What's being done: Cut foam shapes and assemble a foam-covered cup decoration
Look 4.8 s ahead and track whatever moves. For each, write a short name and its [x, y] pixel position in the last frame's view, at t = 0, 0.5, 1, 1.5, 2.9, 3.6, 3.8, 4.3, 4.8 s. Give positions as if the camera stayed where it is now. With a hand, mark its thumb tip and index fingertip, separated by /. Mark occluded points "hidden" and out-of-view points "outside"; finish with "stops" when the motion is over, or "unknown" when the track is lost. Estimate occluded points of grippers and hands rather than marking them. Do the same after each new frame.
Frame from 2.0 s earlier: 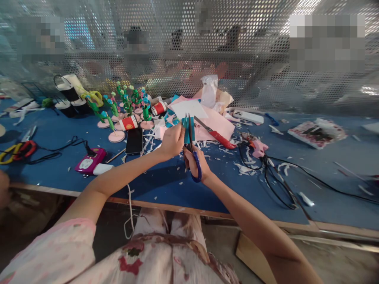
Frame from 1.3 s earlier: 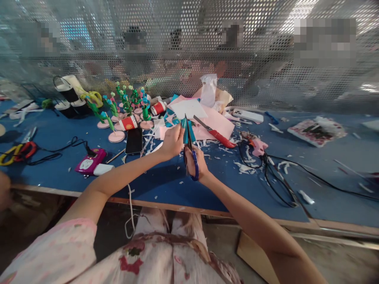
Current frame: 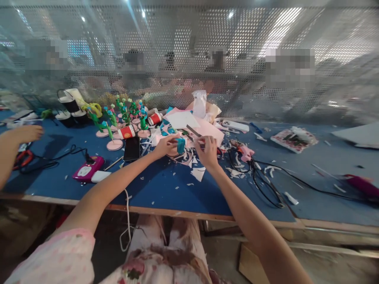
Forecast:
teal ribbon strip: [181, 145] [178, 142] [176, 142] [191, 151] [189, 154] [181, 139] [175, 139] [182, 144] [184, 145]
left hand: [179, 145]/[180, 140] [177, 142]/[175, 139] [180, 144]/[176, 147] [183, 156]/[188, 157] [184, 159]/[192, 159] [179, 143]/[178, 149] [178, 143]/[178, 149] [182, 145]/[180, 152] [184, 148]/[182, 154]
right hand: [194, 142]/[195, 143] [189, 142]/[197, 136] [181, 139]/[180, 143] [198, 131]/[197, 136] [187, 141]/[190, 144] [196, 131]/[194, 142] [194, 132]/[195, 143] [190, 137]/[191, 142] [182, 141]/[182, 145]

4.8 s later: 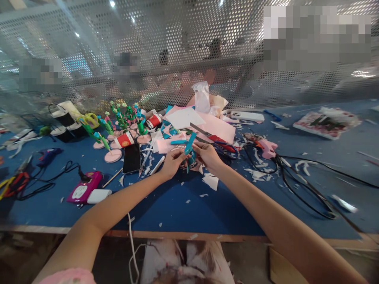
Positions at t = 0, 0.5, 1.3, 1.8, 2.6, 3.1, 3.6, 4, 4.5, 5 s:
teal ribbon strip: [189, 148] [186, 144] [185, 144] [181, 142] [188, 146] [189, 146] [187, 149] [187, 148] [187, 148] [191, 146]
left hand: [190, 152]/[188, 158] [187, 149]/[188, 153] [187, 149]/[187, 155] [181, 146]/[182, 153] [190, 152]/[187, 160] [180, 144]/[177, 140] [186, 143]/[187, 139] [181, 138]/[184, 139] [183, 143]/[188, 140] [187, 151]/[187, 133]
right hand: [186, 144]/[187, 148] [190, 143]/[189, 146] [189, 147]/[186, 151] [191, 139]/[192, 144] [188, 149]/[189, 156] [190, 141]/[197, 155] [182, 148]/[190, 160] [185, 145]/[193, 157] [188, 143]/[193, 151] [193, 137]/[195, 146]

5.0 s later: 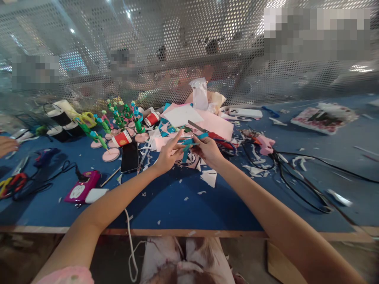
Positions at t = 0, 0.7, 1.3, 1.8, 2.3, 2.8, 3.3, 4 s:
teal ribbon strip: [188, 144] [188, 142] [187, 143] [185, 144] [184, 145] [182, 140] [181, 139] [184, 141]
left hand: [185, 149]/[185, 131] [182, 151]/[187, 128] [184, 150]/[184, 134] [181, 149]/[181, 141] [183, 147]/[184, 140] [182, 143]/[181, 130] [182, 143]/[178, 132] [182, 143]/[178, 136]
right hand: [190, 135]/[192, 144] [190, 134]/[192, 142] [188, 138]/[192, 147] [186, 141]/[188, 144] [185, 143]/[192, 144] [190, 141]/[189, 141] [189, 140]/[188, 141] [192, 136]/[194, 139]

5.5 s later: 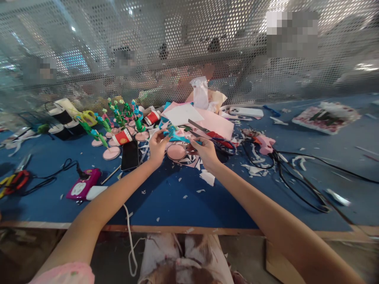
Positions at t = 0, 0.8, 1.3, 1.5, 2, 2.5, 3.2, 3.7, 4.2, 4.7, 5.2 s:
teal ribbon strip: [178, 137] [177, 143] [182, 144] [181, 142] [184, 142] [185, 141] [182, 138] [186, 138] [188, 140] [195, 141] [190, 149]
left hand: [171, 134]/[166, 130] [176, 136]/[174, 130] [188, 146]/[184, 136] [187, 144]/[181, 138] [182, 139]/[183, 141] [186, 144]/[184, 141] [181, 137]/[183, 138] [181, 144]/[184, 140] [181, 149]/[184, 137] [185, 160]/[188, 152] [182, 141]/[184, 137]
right hand: [187, 138]/[190, 144] [181, 149]/[183, 150] [187, 140]/[190, 147] [184, 143]/[187, 152] [190, 141]/[193, 153] [187, 138]/[193, 151] [188, 145]/[189, 136] [191, 139]/[183, 133] [193, 134]/[192, 140] [193, 133]/[196, 139] [185, 144]/[196, 152]

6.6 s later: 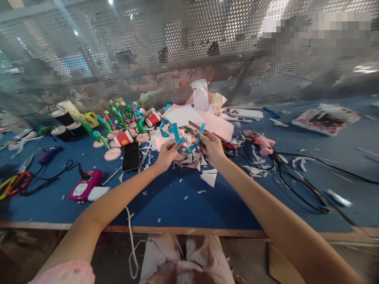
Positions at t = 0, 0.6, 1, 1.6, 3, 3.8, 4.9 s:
teal ribbon strip: [189, 147] [191, 146] [181, 142] [187, 144] [182, 150] [188, 143] [184, 146]
left hand: [182, 142]/[185, 148] [186, 148]/[187, 154] [182, 143]/[183, 149] [188, 149]/[183, 156] [182, 139]/[181, 140] [182, 144]/[182, 143] [183, 145]/[181, 146]
right hand: [196, 132]/[198, 136] [191, 137]/[189, 135] [191, 136]/[190, 139] [185, 151]/[186, 157] [180, 150]/[185, 155] [190, 140]/[191, 144] [188, 140]/[192, 142]

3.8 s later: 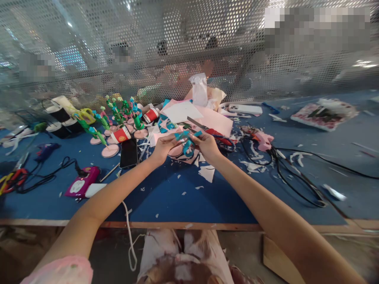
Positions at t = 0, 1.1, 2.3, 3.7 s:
teal ribbon strip: [186, 139] [182, 142] [178, 141] [176, 139]
left hand: [180, 140]/[180, 139] [182, 141]/[179, 142] [183, 143]/[177, 140] [179, 139]/[169, 134]

